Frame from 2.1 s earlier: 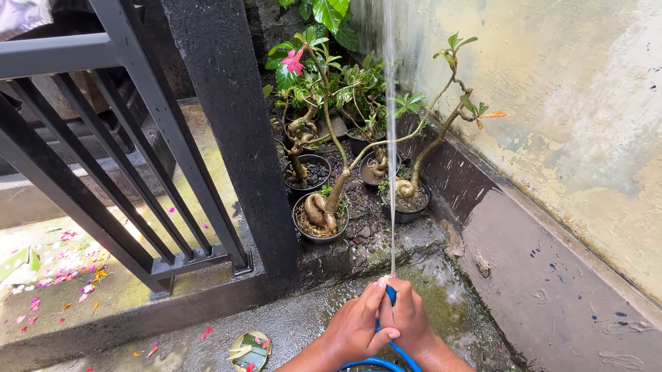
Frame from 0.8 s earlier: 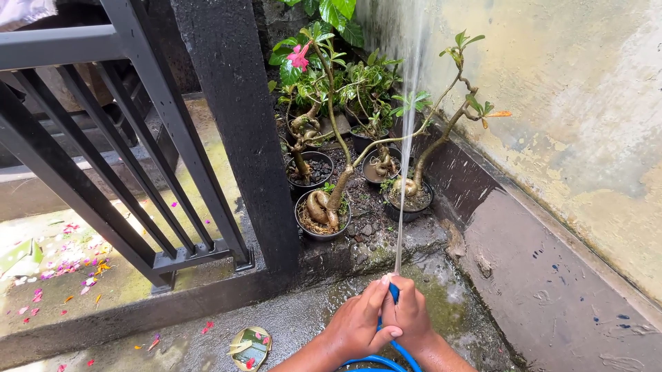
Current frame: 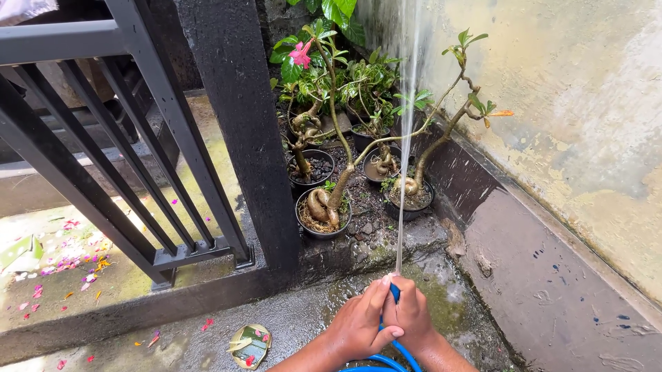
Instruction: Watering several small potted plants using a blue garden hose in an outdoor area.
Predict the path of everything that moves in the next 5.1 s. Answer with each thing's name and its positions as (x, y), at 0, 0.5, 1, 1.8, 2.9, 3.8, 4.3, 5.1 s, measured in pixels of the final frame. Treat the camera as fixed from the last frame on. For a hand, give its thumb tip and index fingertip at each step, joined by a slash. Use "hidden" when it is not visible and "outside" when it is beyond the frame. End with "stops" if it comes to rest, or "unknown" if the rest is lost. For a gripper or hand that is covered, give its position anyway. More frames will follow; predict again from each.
blue garden hose: (398, 347) (398, 346) (398, 346) (398, 346) (386, 358) stops
left hand: (398, 331)/(386, 280) (399, 332)/(386, 281) (398, 333)/(385, 281) (398, 333)/(386, 281) (405, 336)/(392, 272) stops

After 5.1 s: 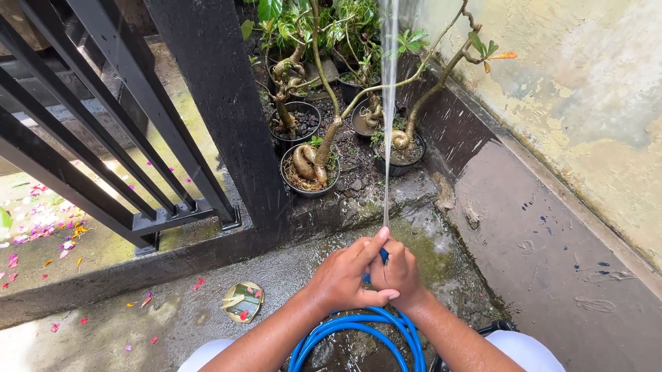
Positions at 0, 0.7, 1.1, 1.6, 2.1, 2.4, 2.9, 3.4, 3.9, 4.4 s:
blue garden hose: (372, 316) (373, 317) (372, 317) (372, 317) (386, 308) (375, 313) stops
left hand: (392, 297)/(386, 230) (393, 297)/(386, 230) (391, 296)/(386, 230) (392, 296)/(386, 230) (391, 297)/(387, 233) (391, 294)/(388, 229) (392, 296)/(387, 229) (388, 293)/(388, 277) (385, 261)/(379, 268) (377, 259)/(375, 266)
right hand: (373, 253)/(385, 246) (371, 252)/(384, 245) (372, 252)/(385, 247) (371, 253)/(384, 247) (371, 256)/(385, 245) (371, 255)/(383, 249) (372, 252)/(385, 245) (380, 231)/(390, 225) (392, 213)/(396, 185) (470, 188)/(415, 184)

